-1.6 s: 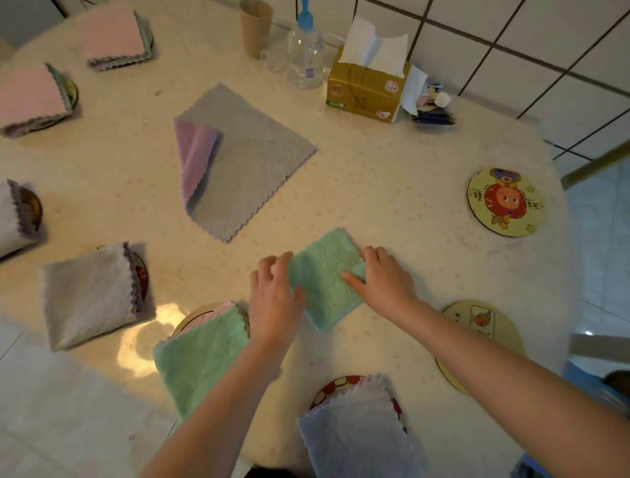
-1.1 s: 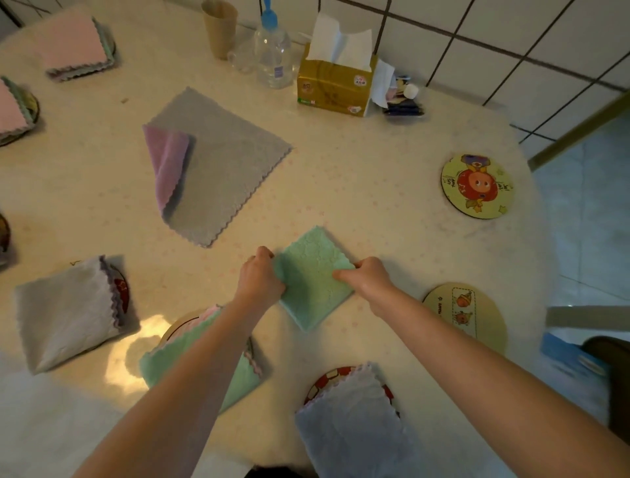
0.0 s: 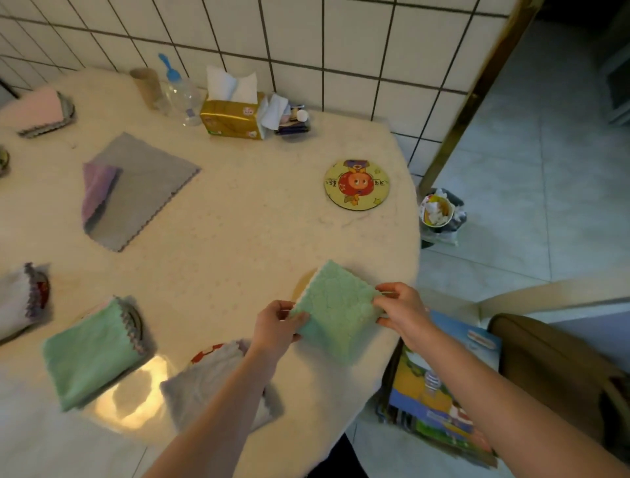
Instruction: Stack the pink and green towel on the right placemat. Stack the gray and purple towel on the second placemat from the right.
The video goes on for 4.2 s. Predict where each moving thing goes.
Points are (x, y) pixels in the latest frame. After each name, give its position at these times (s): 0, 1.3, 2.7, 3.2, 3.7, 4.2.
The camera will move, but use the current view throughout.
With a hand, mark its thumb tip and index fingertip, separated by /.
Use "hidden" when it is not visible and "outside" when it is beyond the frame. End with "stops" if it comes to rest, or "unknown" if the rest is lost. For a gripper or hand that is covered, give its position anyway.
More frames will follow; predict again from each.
green and pink towel: (338, 309) (313, 294) stops
gray and purple towel: (135, 189) (135, 189) (134, 189) (182, 260) (198, 256) (209, 256)
left hand: (307, 317)/(298, 312) (142, 251)/(160, 241) (73, 225)/(79, 222) (100, 301)/(110, 296) (126, 233)/(128, 242) (146, 224)/(133, 232)
right hand: (370, 300)/(374, 290) (222, 258)/(218, 249) (145, 208)/(143, 206) (215, 300)/(214, 300) (242, 226)/(238, 227) (251, 214)/(252, 219)

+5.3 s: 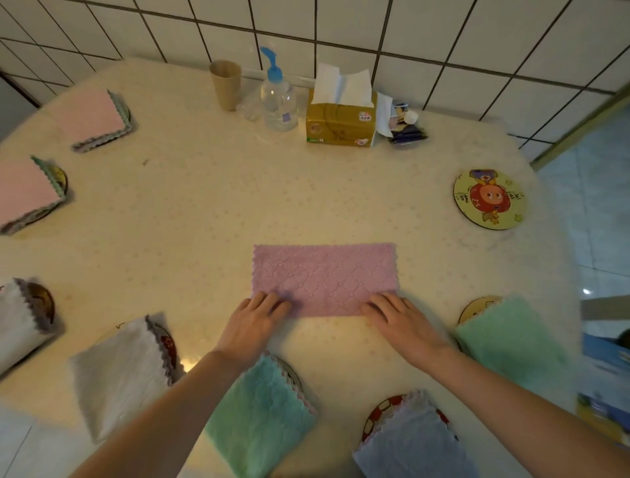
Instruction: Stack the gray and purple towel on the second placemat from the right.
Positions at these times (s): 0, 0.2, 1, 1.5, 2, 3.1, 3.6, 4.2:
gray and purple towel: (325, 280) (325, 280) (289, 305) (270, 283) (264, 281) (276, 283) (445, 335) (531, 227)
left hand: (255, 355)/(284, 311) (260, 327)/(279, 308) (289, 368)/(293, 344) (259, 319)/(261, 333) (245, 295)/(253, 303) (248, 282)/(244, 276) (407, 329)/(403, 326) (493, 212)/(489, 210)
right hand: (400, 334)/(370, 308) (404, 332)/(374, 311) (348, 326)/(316, 311) (316, 299)/(314, 293) (290, 266)/(303, 271) (301, 288)/(313, 287) (482, 336)/(487, 333) (571, 233)/(563, 230)

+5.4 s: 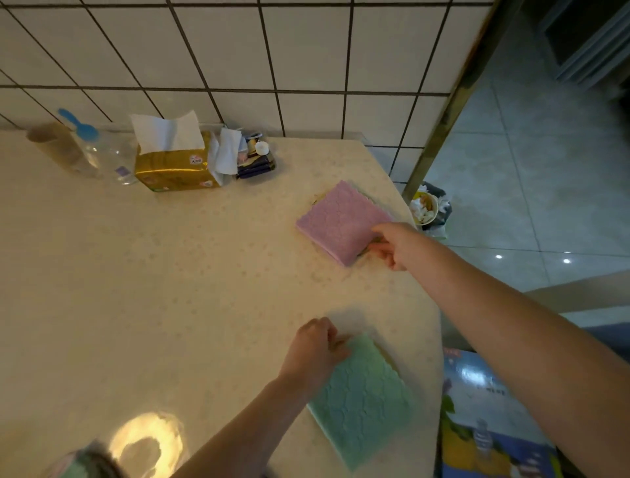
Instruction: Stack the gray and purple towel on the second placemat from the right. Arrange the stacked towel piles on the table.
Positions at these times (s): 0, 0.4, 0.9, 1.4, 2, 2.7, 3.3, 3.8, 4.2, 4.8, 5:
green and pink towel: (361, 399) (365, 402) (356, 399) (351, 400) (357, 380) stops
green and pink towel: (84, 466) (84, 466) (84, 466) (84, 466) (84, 466) outside outside outside outside outside outside
left hand: (347, 345)/(336, 337) (356, 369)/(336, 351) (339, 386)/(339, 373) (332, 383)/(328, 376) (270, 406)/(263, 392) outside outside outside outside outside outside
right hand: (372, 233)/(371, 237) (354, 223)/(369, 224) (363, 221)/(358, 203) (357, 208)/(364, 194) (365, 294)/(364, 272) outside outside outside outside outside outside

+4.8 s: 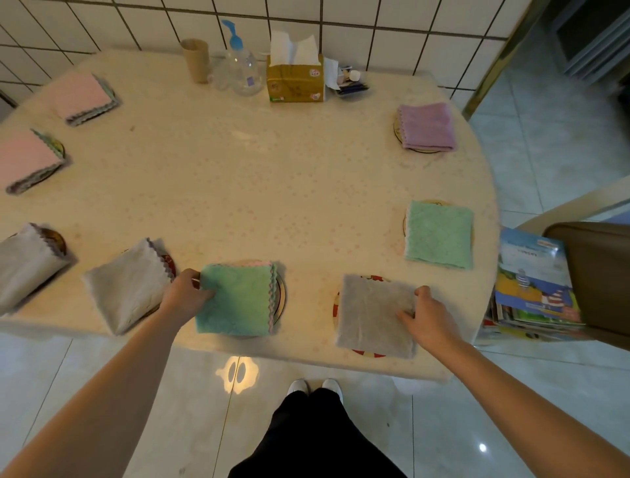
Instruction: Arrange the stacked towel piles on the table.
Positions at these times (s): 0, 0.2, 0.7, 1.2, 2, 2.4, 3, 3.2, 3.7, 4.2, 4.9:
folded gray towel: (128, 284) (128, 284) (128, 284) (146, 287) (140, 279) (145, 283) (154, 271) stops
folded gray towel: (30, 265) (30, 265) (30, 265) (41, 268) stops
folded pink towel: (28, 160) (28, 160) (28, 160) (28, 160) (28, 160) (28, 160) (28, 160) (28, 160) (23, 162) (44, 176) (33, 173)
folded pink towel: (84, 98) (84, 98) (84, 98) (84, 98) (84, 98) (84, 98) (84, 98) (84, 98) (84, 98) (84, 98) (72, 87)
left hand: (211, 291)/(203, 285) (192, 287)/(187, 278) (37, 295)/(36, 286) (1, 283)/outside outside/(3, 257) outside outside outside outside (35, 103)/(30, 100) (56, 88)/(63, 81)
right hand: (403, 310)/(417, 299) (390, 281)/(392, 262) (171, 278)/(176, 266) (136, 269)/(157, 271) (133, 274)/(145, 266) (135, 279)/(161, 275) (149, 254)/(159, 229) (105, 217)/(114, 199) (28, 150)/(44, 145) (34, 145)/(62, 149) (7, 140)/(28, 147)

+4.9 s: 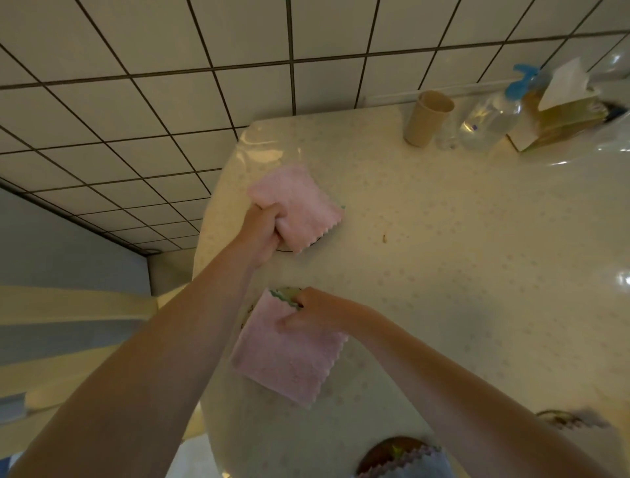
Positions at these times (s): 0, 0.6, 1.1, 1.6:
folded pink towel: (288, 348) (277, 338) (282, 338) (287, 337)
left hand: (286, 216)/(290, 202) (282, 205)/(278, 185) (283, 210)/(275, 197) (255, 215)/(240, 201)
right hand: (274, 325)/(286, 319) (294, 321)/(288, 303) (301, 320)/(305, 318) (312, 321)/(327, 314)

